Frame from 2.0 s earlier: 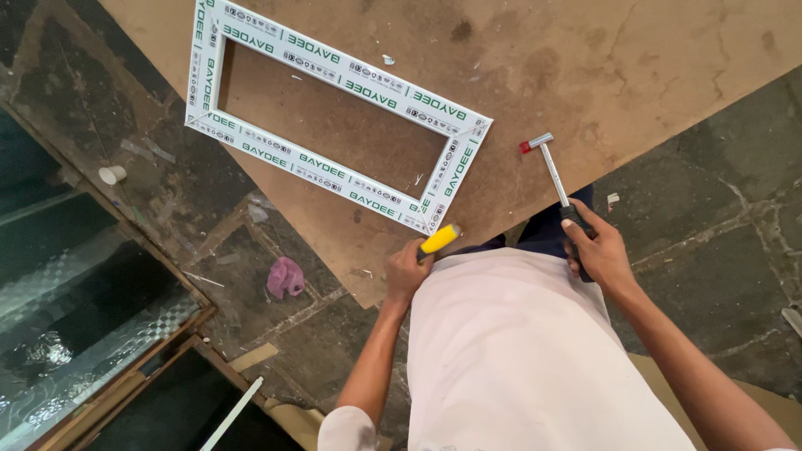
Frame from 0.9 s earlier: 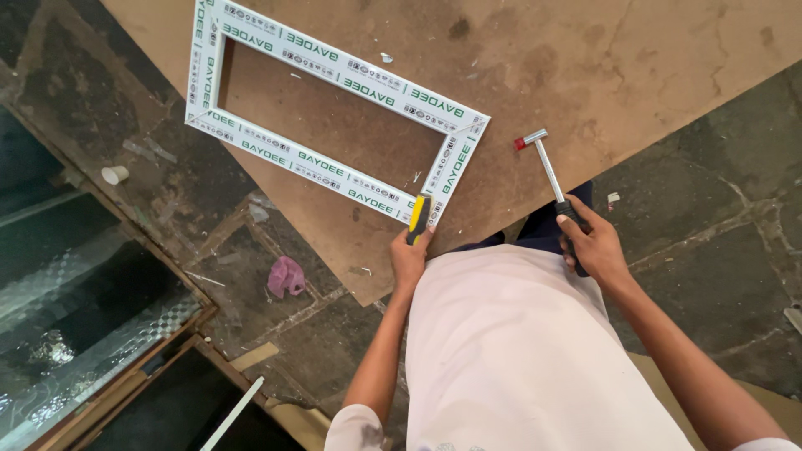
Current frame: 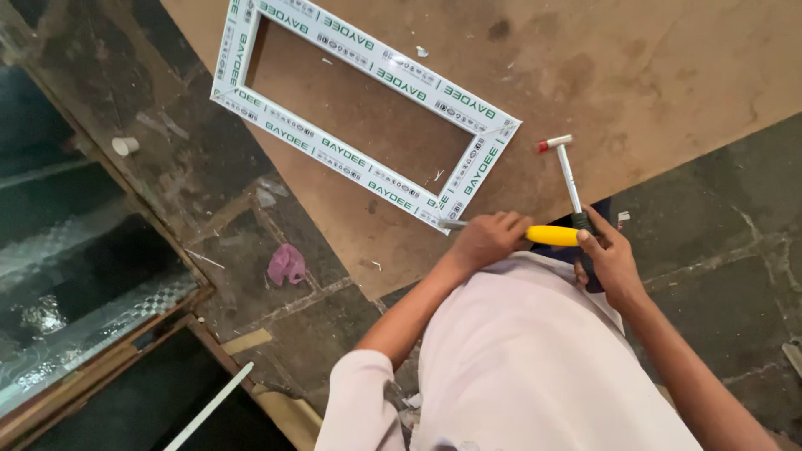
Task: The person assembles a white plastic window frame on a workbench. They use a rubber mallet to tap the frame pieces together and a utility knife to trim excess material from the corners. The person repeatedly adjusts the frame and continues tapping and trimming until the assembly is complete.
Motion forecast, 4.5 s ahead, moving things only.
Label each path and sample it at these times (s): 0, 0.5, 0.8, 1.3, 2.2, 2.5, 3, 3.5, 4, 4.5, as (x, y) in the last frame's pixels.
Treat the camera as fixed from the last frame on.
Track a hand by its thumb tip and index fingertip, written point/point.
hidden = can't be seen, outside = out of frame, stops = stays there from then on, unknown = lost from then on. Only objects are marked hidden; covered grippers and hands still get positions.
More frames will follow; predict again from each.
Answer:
yellow-handled chisel: (520, 232) (527, 228) (524, 219) (530, 213) (526, 215) (520, 219) (522, 210) (519, 211) stops
small mallet with red tip and black grip: (578, 210) (585, 192) (583, 177) (599, 176) (633, 276) (621, 282) (645, 276) (628, 279) (613, 273) (610, 268)
left hand: (524, 247)/(526, 224) (530, 243)/(533, 210) (519, 240)/(527, 212) (515, 232)/(516, 214) (510, 235)/(509, 216) (508, 231)/(515, 211) (512, 225)/(525, 214) (511, 223)/(512, 210) (507, 219)/(509, 204) (504, 217)/(503, 201)
right hand: (575, 233)/(575, 209) (568, 216)/(578, 189) (567, 206)/(581, 175) (584, 203)/(594, 176) (643, 289)/(641, 265) (627, 298)/(624, 275) (647, 292)/(642, 266) (631, 292)/(628, 269) (613, 286)/(609, 264) (613, 281)/(612, 259)

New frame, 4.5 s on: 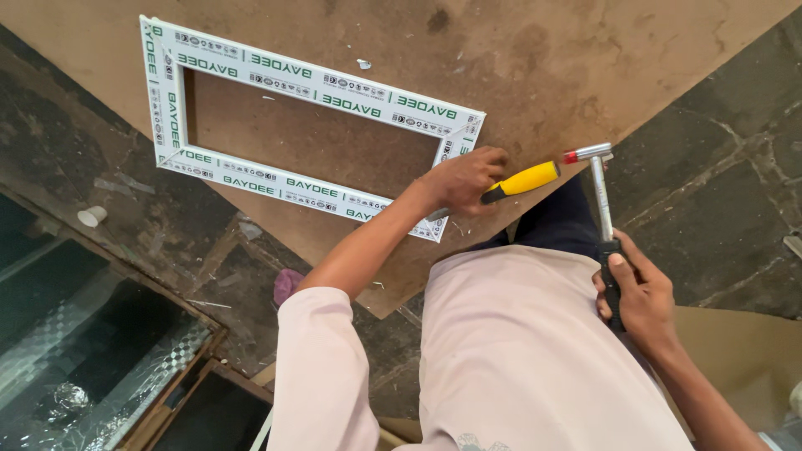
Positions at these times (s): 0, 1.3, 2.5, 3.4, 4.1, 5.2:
white plastic window frame: (309, 133) (309, 133) (309, 133) (309, 133) (315, 120) (468, 185)
yellow-handled chisel: (499, 192) (498, 187) (376, 207) (388, 218) (323, 202) (466, 195)
small mallet with red tip and black grip: (608, 241) (622, 231) (521, 129) (528, 112) (574, 172) (574, 172)
left hand: (489, 206)/(485, 189) (484, 209)/(479, 193) (399, 208)/(379, 221) (405, 220)/(389, 227) (335, 204)/(327, 219) (393, 173)/(374, 172)
right hand: (613, 255)/(608, 229) (620, 252)/(613, 226) (515, 165)/(523, 126) (487, 146)/(499, 106) (469, 258)/(454, 236) (477, 191)/(463, 180)

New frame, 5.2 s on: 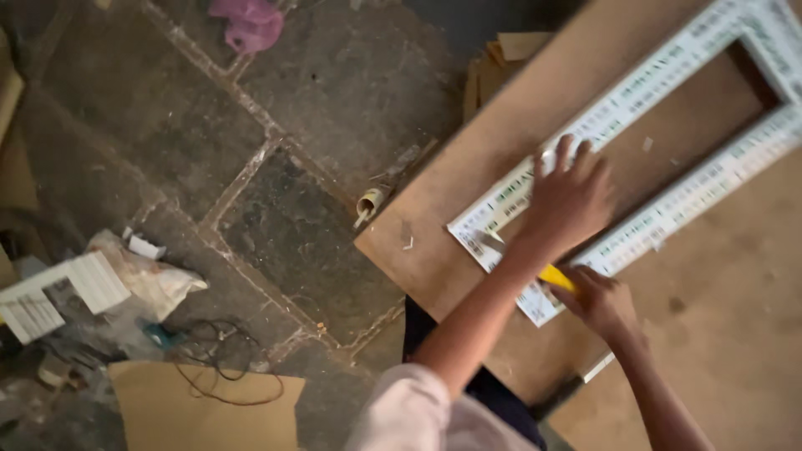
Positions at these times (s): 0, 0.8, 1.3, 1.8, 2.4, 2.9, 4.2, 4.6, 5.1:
white plastic window frame: (645, 153) (645, 153) (645, 153) (645, 153) (645, 153) (645, 153) (543, 286) (568, 216) (614, 192)
yellow-handled chisel: (539, 269) (546, 269) (504, 286) (499, 276) (529, 293) (536, 298) outside outside (541, 435)
left hand: (608, 197)/(604, 162) (614, 210)/(605, 171) (617, 301)/(617, 272) (607, 288)/(606, 264) unknown
right hand: (553, 287)/(561, 266) (544, 310)/(553, 292) (540, 297)/(548, 281) (532, 303)/(537, 287) (545, 311)/(551, 296) (548, 320)/(554, 305) outside outside outside

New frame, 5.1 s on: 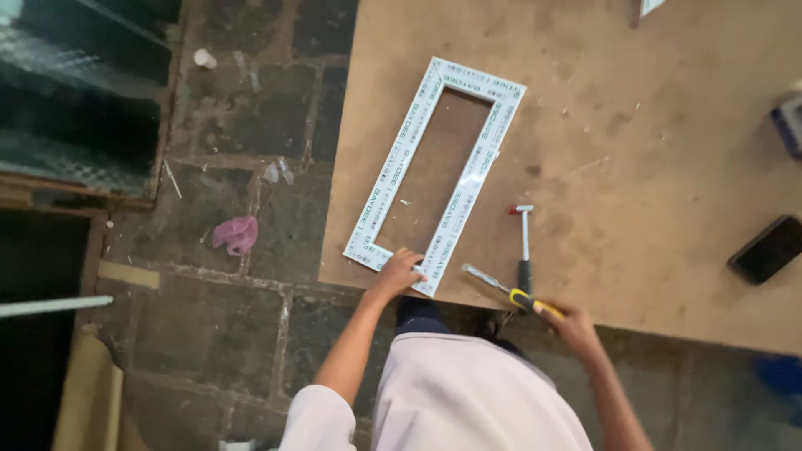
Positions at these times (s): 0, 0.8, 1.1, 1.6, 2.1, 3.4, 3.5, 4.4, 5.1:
white plastic window frame: (435, 174) (470, 182) stops
yellow-handled chisel: (515, 294) (505, 248) (512, 244) (511, 261) (497, 263) (524, 263) stops
small mallet with red tip and black grip: (525, 258) (525, 258) (525, 258) (525, 258) (544, 277) (576, 312) (579, 306) (566, 242) (588, 304)
left hand: (423, 275)/(422, 254) (506, 261)/(505, 246) (514, 256)/(507, 242) (516, 264)/(513, 249) (502, 272)/(499, 258) (528, 272)/(529, 246) stops
right hand: (537, 305)/(536, 300) (517, 239)/(526, 231) (529, 236)/(538, 212) (614, 362)/(617, 354) (555, 303)/(573, 297) (566, 325)/(563, 326) (567, 316)/(564, 318) (547, 246)/(559, 242) (584, 320)/(596, 312)

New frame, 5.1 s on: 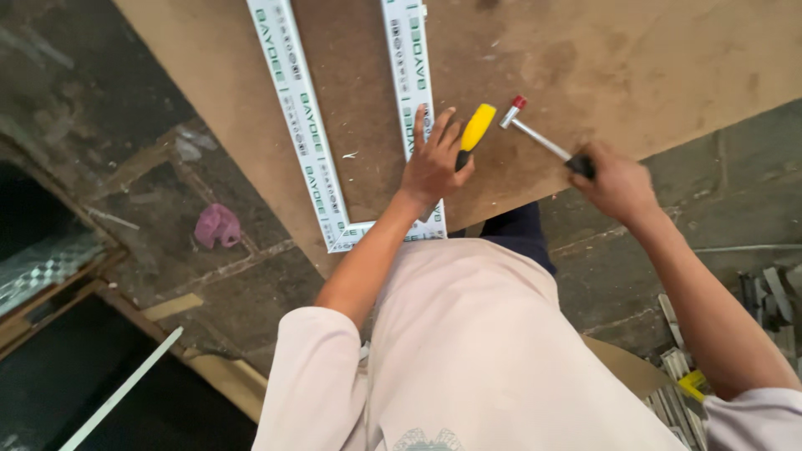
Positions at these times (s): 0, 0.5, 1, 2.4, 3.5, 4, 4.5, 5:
small mallet with red tip and black grip: (568, 158) (583, 124) (569, 145) (604, 102) (570, 155) (566, 168) (604, 152) (591, 159)
right hand: (573, 174)/(586, 155) (585, 127)/(575, 132) (577, 138)/(570, 134) (598, 122)/(590, 103) (569, 164)/(559, 150) (567, 158)/(558, 151) (594, 150)/(587, 128) (575, 164)/(568, 144)

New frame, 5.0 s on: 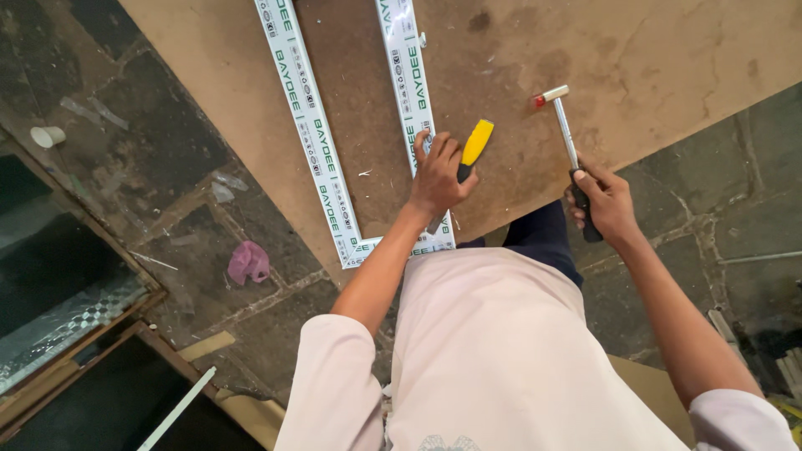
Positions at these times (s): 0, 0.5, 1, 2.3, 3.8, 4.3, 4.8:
small mallet with red tip and black grip: (574, 165) (572, 147) (553, 156) (561, 164) (598, 136) (594, 137) (609, 136)
right hand: (574, 177)/(567, 160) (578, 155)/(566, 138) (561, 155)/(556, 160) (564, 175)/(558, 157) (590, 160)/(582, 170) (577, 161)/(569, 163) (599, 145)/(588, 130)

